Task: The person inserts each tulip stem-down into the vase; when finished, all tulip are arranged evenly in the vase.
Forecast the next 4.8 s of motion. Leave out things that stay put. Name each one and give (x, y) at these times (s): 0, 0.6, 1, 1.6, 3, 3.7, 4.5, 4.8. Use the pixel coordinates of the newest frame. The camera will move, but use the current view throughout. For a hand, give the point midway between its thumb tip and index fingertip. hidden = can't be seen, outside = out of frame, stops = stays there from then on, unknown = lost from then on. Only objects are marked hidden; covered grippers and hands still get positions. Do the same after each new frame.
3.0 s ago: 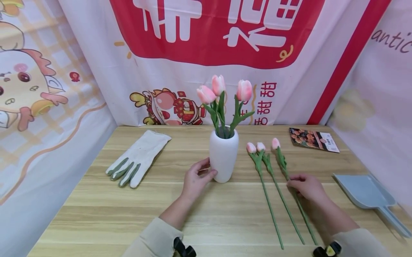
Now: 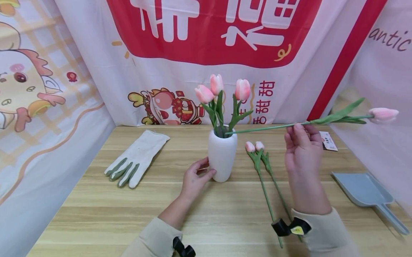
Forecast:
pink tulip with green stem: (312, 123) (311, 121) (303, 117) (282, 107) (229, 121) stops
right hand: (296, 122) (283, 123) (275, 121) (254, 121) (227, 128) (244, 131) (270, 148) (276, 153)

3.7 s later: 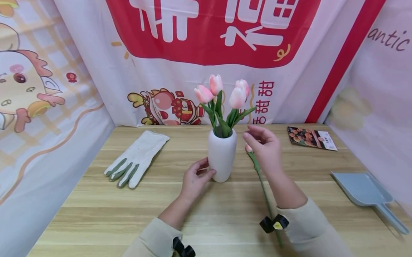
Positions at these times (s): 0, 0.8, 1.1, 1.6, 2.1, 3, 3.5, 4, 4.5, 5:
pink tulip with green stem: (273, 180) (273, 180) (273, 180) (273, 180) (273, 180) (278, 180) (286, 172) (301, 158) (315, 150) (324, 146)
right hand: (243, 131) (270, 147) (276, 153) (276, 164) (270, 179) (272, 179) (282, 167) (295, 157) (305, 148) (312, 143)

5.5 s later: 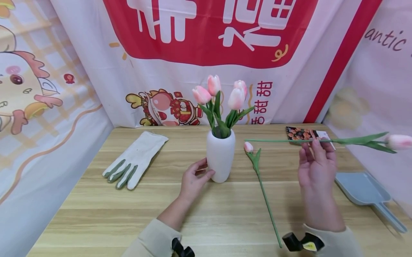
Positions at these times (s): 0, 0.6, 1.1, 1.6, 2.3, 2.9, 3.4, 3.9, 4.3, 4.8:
pink tulip with green stem: (328, 141) (318, 134) (309, 132) (292, 115) (248, 116) (231, 121) (227, 124) (224, 128) stops
right hand: (315, 136) (297, 130) (281, 128) (256, 124) (229, 131) (220, 131) (219, 131) (219, 131) (221, 133) (238, 141)

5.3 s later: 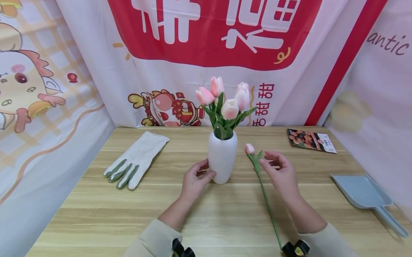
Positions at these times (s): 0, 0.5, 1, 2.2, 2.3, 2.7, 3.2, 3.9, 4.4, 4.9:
pink tulip with green stem: (263, 186) (263, 186) (263, 186) (267, 182) (269, 177) (283, 161) (295, 153) (315, 145) (327, 132) (324, 123)
right hand: (259, 156) (263, 167) (257, 180) (261, 178) (263, 174) (277, 157) (288, 152) (306, 140) (312, 128) (299, 121)

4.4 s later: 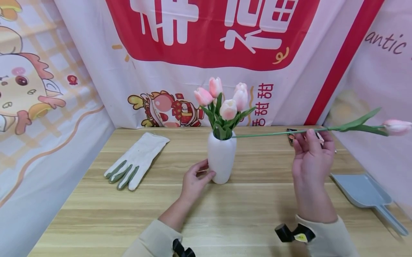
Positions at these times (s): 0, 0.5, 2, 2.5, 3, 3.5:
pink tulip with green stem: (322, 130) (318, 122) (280, 114) (258, 116) (243, 122) (235, 124)
right hand: (310, 127) (298, 120) (255, 122) (240, 126) (232, 132) (233, 128)

